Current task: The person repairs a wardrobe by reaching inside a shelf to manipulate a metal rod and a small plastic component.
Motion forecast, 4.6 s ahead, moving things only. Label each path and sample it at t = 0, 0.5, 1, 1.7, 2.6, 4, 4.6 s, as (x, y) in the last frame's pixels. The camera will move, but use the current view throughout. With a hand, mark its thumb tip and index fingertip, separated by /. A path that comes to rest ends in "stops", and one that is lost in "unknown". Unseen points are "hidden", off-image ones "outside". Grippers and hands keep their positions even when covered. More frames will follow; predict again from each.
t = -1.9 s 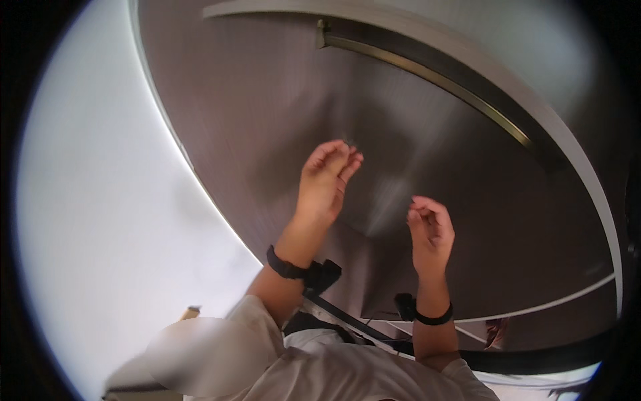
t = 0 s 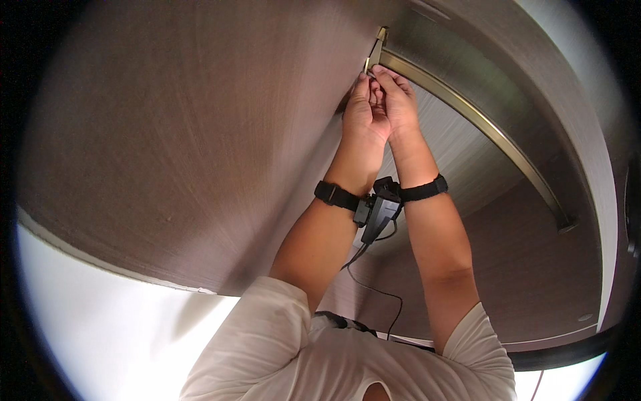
left hand: (362, 74)/(364, 76) (356, 79)/(360, 81) (352, 79)/(359, 81) (350, 85)/(363, 81) (351, 92)/(370, 87) (315, 98)/(314, 96) (313, 100)/(314, 98)
right hand: (379, 68)/(378, 68) (376, 71)/(375, 74) (372, 74)/(371, 77) (373, 79)/(369, 82) (361, 90)/(358, 87) (327, 82)/(328, 86) (329, 77)/(329, 81)

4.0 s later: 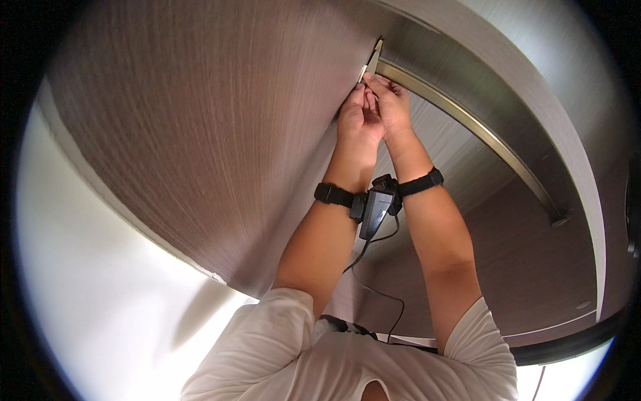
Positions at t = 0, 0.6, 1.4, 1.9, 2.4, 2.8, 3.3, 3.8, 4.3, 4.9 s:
small plastic clip: hidden hidden hidden hidden (359, 77) (357, 72) (370, 65) (382, 61) (396, 54) (394, 48)
left hand: (359, 84)/(358, 82) (358, 85)/(358, 84) (354, 85)/(351, 85) (354, 83)/(352, 84) (355, 84)/(348, 87) (355, 77)/(349, 79) (368, 74)/(359, 74) (377, 74)/(370, 73) (386, 69)/(386, 68) (389, 66)/(388, 66)
right hand: (369, 73)/(369, 76) (370, 70)/(370, 73) (365, 69)/(364, 72) (366, 68)/(368, 68) (389, 75)/(400, 68) (371, 56)/(387, 39) (378, 61)/(376, 55) (392, 57)/(386, 51) (405, 53)/(404, 48) (400, 49)/(402, 44)

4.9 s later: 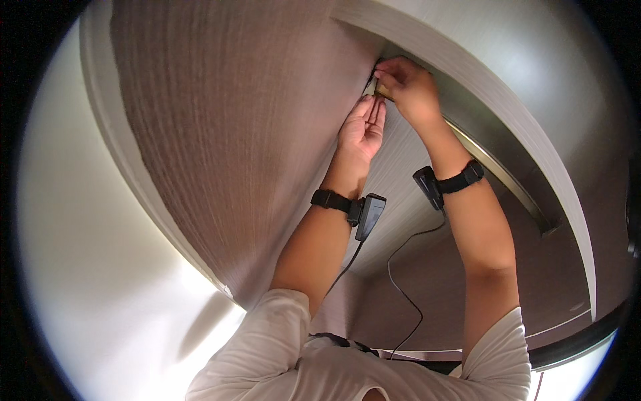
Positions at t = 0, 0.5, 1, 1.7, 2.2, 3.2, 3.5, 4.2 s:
right hand: (381, 73)/(384, 67) (379, 83)/(382, 75) (379, 81)/(383, 72) (377, 82)/(383, 73) (373, 80)/(386, 68) (371, 88)/(377, 78) (373, 90)/(383, 79) (373, 84)/(379, 80)

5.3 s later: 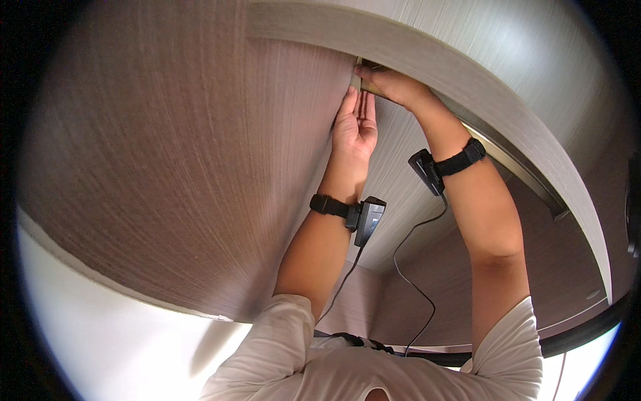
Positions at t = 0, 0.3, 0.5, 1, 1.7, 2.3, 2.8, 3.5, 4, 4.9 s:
right hand: (355, 69)/(360, 67) (355, 69)/(360, 63) (355, 67)/(359, 60) (356, 65)/(360, 61) (356, 66)/(357, 65) (361, 65)/(360, 63) (360, 64)/(363, 61) (367, 57)/(371, 49) (362, 59)/(367, 51) (361, 59)/(368, 54)

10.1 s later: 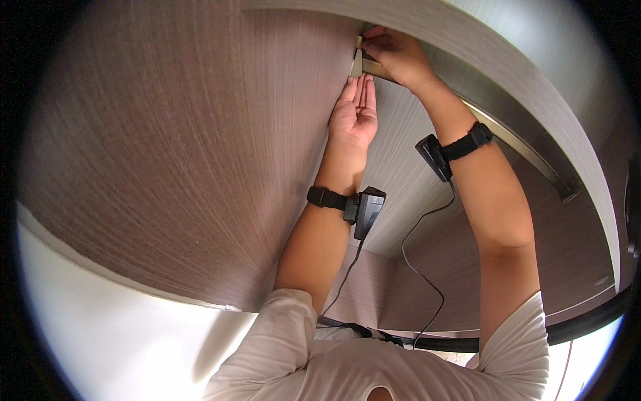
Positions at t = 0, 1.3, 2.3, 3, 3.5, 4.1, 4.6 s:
left hand: (349, 77)/(355, 76) (347, 79)/(350, 85) (343, 83)/(352, 93) (342, 83)/(351, 92) (338, 85)/(349, 94) (343, 82)/(351, 94) (346, 79)/(346, 84)
right hand: (366, 47)/(369, 37) (361, 46)/(363, 32) (361, 42)/(362, 28) (357, 46)/(358, 31) (354, 47)/(358, 32) (355, 35)/(357, 28) (353, 41)/(356, 33)

